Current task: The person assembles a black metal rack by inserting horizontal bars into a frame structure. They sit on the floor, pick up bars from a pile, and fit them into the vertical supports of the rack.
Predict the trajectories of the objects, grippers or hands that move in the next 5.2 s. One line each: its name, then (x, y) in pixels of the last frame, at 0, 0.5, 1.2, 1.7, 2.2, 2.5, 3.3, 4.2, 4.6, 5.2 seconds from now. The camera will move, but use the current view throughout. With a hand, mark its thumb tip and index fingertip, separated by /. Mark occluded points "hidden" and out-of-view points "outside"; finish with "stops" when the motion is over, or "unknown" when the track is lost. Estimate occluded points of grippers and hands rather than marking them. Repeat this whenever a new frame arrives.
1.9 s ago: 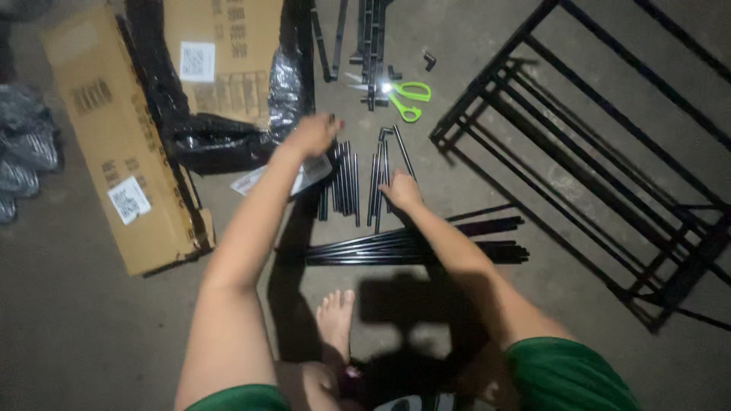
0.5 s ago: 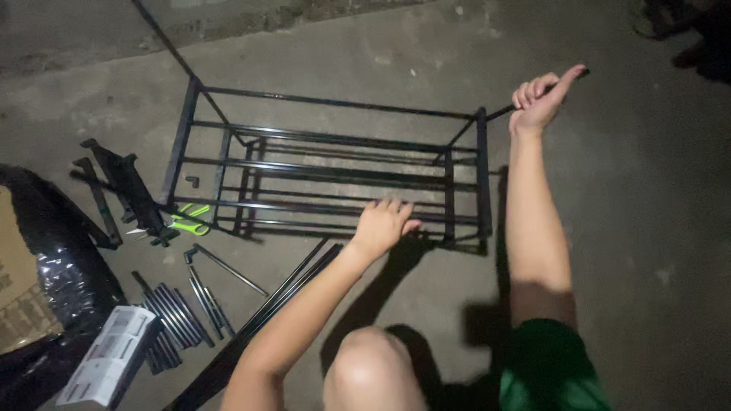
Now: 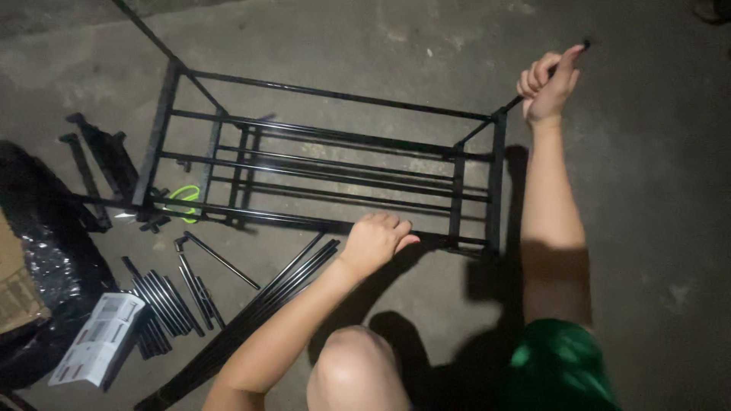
black metal rack frame: (326, 162) (334, 159) (329, 158) (338, 150) (343, 144) (343, 144) (343, 144) (343, 144) (346, 142) (351, 137)
short black tube: (543, 80) (549, 77) (545, 75) (549, 58) (537, 72) stops
short black tube: hidden hidden hidden hidden hidden hidden hidden (592, 211) (574, 213) (574, 216)
left hand: (416, 242)/(400, 233) (286, 210)/(264, 195) (102, 171)/(129, 188) (118, 161)/(139, 165) (83, 223)/(46, 207) (51, 335)/(21, 329) (136, 338)/(121, 338) (437, 243)/(435, 239) (388, 189)/(398, 195) (394, 183)/(402, 197)
right hand: (585, 53)/(552, 85) (594, 49)/(554, 83) (578, 58)/(547, 86) (582, 43)/(553, 68) (381, 143)/(378, 124) (182, 292)/(182, 285) (173, 293)/(187, 290) (669, 207)/(600, 221) (638, 206)/(581, 226) (634, 214)/(580, 231)

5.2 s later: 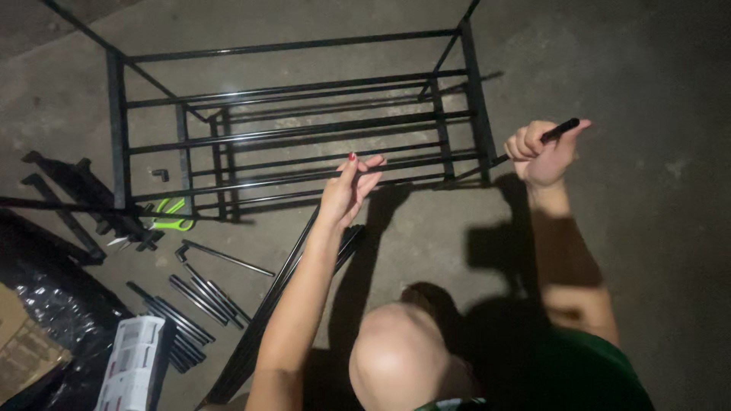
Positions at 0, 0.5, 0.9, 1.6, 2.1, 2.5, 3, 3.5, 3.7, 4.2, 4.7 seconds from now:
black metal rack frame: (299, 123) (294, 130) (301, 128) (321, 148) (336, 127) (332, 123) (330, 114) (328, 117) (332, 107) (335, 106) (321, 61)
short black tube: (535, 143) (540, 152) (547, 165) (543, 173) (543, 155) stops
left hand: (352, 158)/(364, 170) (357, 162)/(364, 175) (360, 163)/(367, 179) (337, 198)/(340, 199) (156, 216)/(121, 210) (156, 188)/(157, 196) (159, 182)/(163, 190) (168, 171)/(162, 172) (172, 167)/(141, 158) (170, 138)/(145, 127) (183, 154)/(184, 149)
right hand: (589, 125)/(544, 156) (585, 143)/(539, 156) (601, 149)/(552, 172) (589, 155)/(535, 155) (509, 100)/(491, 106) (501, 90)/(492, 88) (497, 88)/(491, 93) (488, 91)/(485, 99) (485, 107)/(485, 108) (477, 111)/(477, 114) (427, 76)/(436, 75)

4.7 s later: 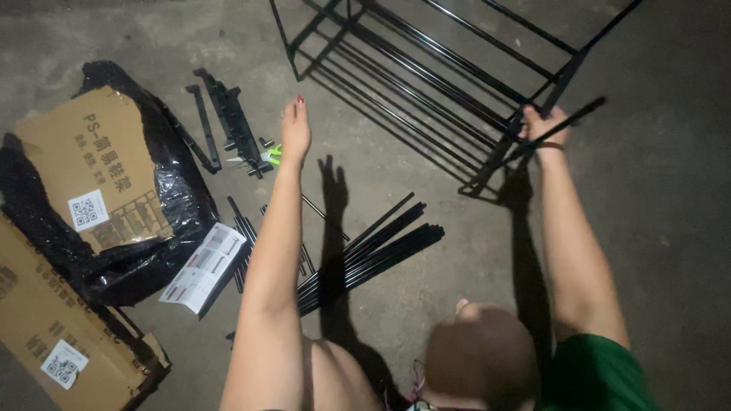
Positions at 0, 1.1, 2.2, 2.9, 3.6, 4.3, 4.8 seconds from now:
black metal rack frame: (440, 63) (425, 77) (452, 88) (435, 109) stops
black plastic side bracket: hidden hidden hidden (219, 157) (219, 157) (219, 157) (223, 117)
long black metal rod: hidden hidden hidden (333, 264) (336, 263) (352, 237) (402, 252)
left hand: (300, 101)/(299, 100) (248, 35)/(252, 34) (279, 116)/(264, 95) (254, 241)/(248, 239) (285, 320)/(283, 302) (261, 309)/(263, 304) (267, 154)/(256, 151)
right hand: (528, 106)/(536, 108) (572, 152)/(584, 139) (518, 169)/(556, 171) (313, 239)/(314, 227) (316, 279)/(317, 274) (347, 238)/(350, 233) (386, 262)/(386, 255)

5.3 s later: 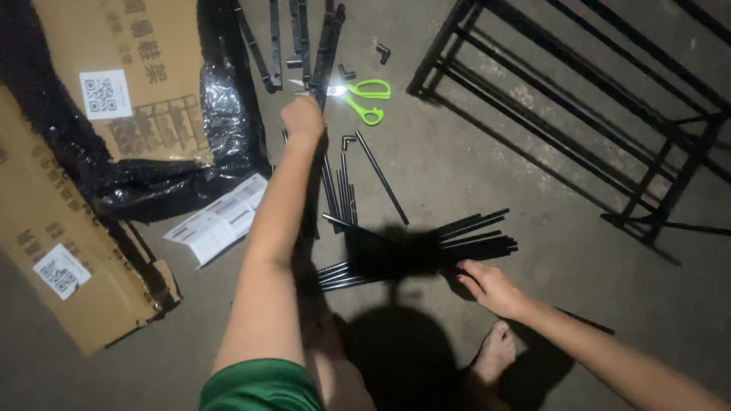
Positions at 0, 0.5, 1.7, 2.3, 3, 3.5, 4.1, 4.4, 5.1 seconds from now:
black plastic side bracket: (322, 63) (314, 89) (258, 153) (316, 162) (325, 149) (376, 190) (391, 268) (339, 135) (347, 159)
long black metal rod: (466, 272) (462, 293) (498, 175) (504, 227) (509, 229) (455, 222) (483, 212) (521, 223) (531, 235)
left hand: (311, 109)/(310, 110) (293, 128)/(293, 119) (264, 105)/(290, 113) (290, 168)/(283, 163) (326, 142)/(324, 137) (397, 184)/(391, 183) (405, 231)/(409, 242) (323, 112)/(335, 124) (316, 123)/(358, 131)
right hand: (461, 278)/(459, 267) (456, 302)/(446, 286) (488, 186)/(492, 179) (467, 229)/(456, 212) (485, 224)/(478, 205) (414, 211)/(423, 185) (476, 226)/(455, 204) (517, 240)/(499, 210) (518, 251)/(491, 225)

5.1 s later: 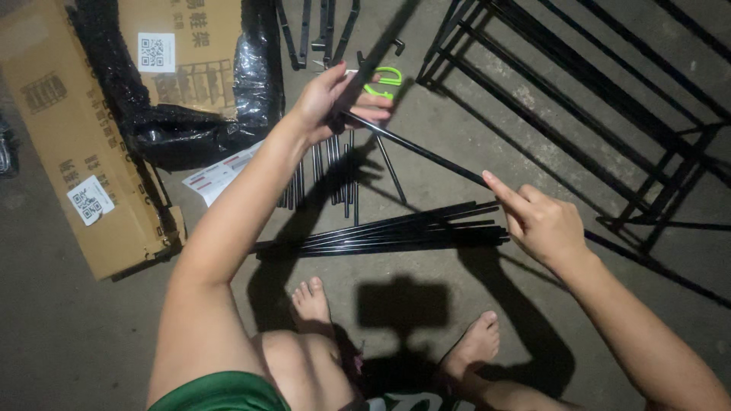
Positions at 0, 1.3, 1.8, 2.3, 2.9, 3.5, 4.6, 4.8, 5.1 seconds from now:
black plastic side bracket: (375, 57) (356, 63) (295, 44) (270, 42) (247, 45) (256, 47) (313, 51) stops
long black metal rod: (520, 198) (459, 207) (432, 162) (420, 135) (409, 109) (419, 88) (422, 179) stops
bundle of long black rods: (380, 234) (380, 234) (371, 236) (373, 238) (418, 208) (418, 167) (444, 159) stops
left hand: (343, 68)/(378, 82) (327, 95)/(342, 105) (284, 62)/(298, 76) (257, 62)/(277, 74) (236, 39)/(259, 49) (247, 46)/(269, 56) (298, 56)/(317, 72) (297, 58)/(316, 75) (295, 62)/(313, 74)
right hand: (506, 204)/(485, 174) (450, 202)/(436, 189) (366, 242)/(362, 220) (368, 236)/(374, 231) (428, 218)/(426, 214) (438, 156)/(439, 153) (493, 189)/(478, 159) (487, 197)/(471, 168) (487, 193)/(473, 165)

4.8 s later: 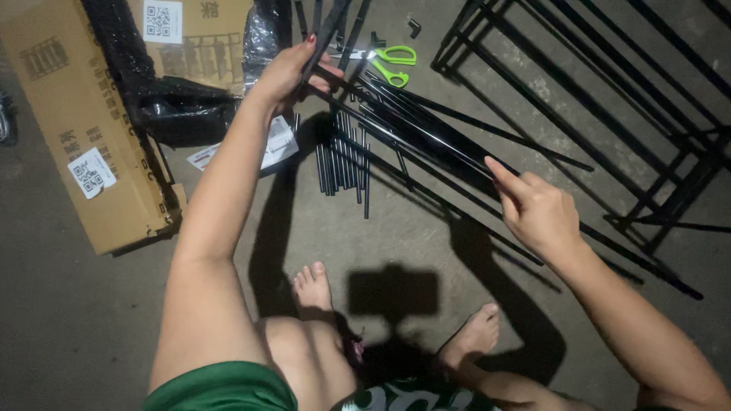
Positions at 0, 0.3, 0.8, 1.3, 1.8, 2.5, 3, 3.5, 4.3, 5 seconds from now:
black plastic side bracket: (327, 32) (326, 33) (326, 38) (318, 52) (312, 70) (327, 93) (328, 86) (323, 105) (317, 97) (306, 123)
long black metal rod: (434, 174) (433, 175) (431, 174) (427, 197) (415, 215) (393, 223) (388, 217) (388, 229) (382, 226) (374, 267)
long black metal rod: (505, 178) (504, 177) (507, 174) (499, 177) (468, 185) (429, 195) (420, 186) (410, 197) (404, 198) (393, 232)
long black metal rod: hidden hidden hidden hidden hidden hidden (461, 172) (458, 182) (446, 169) (420, 197)
left hand: (310, 36)/(328, 56) (307, 41)/(325, 55) (309, 47)/(323, 69) (302, 53)/(316, 87) (299, 54)/(330, 107) (324, 83)/(337, 110) (323, 83)/(334, 98) (329, 89)/(335, 95) (324, 76)/(337, 80) (312, 109)/(323, 115)
right hand: (502, 190)/(487, 160) (502, 186)/(489, 156) (504, 185)/(493, 155) (510, 190)/(488, 160) (482, 200)/(466, 175) (455, 210)/(446, 200) (451, 178)/(460, 167) (441, 181)/(449, 174) (451, 181)/(438, 156) (429, 210)/(420, 183)

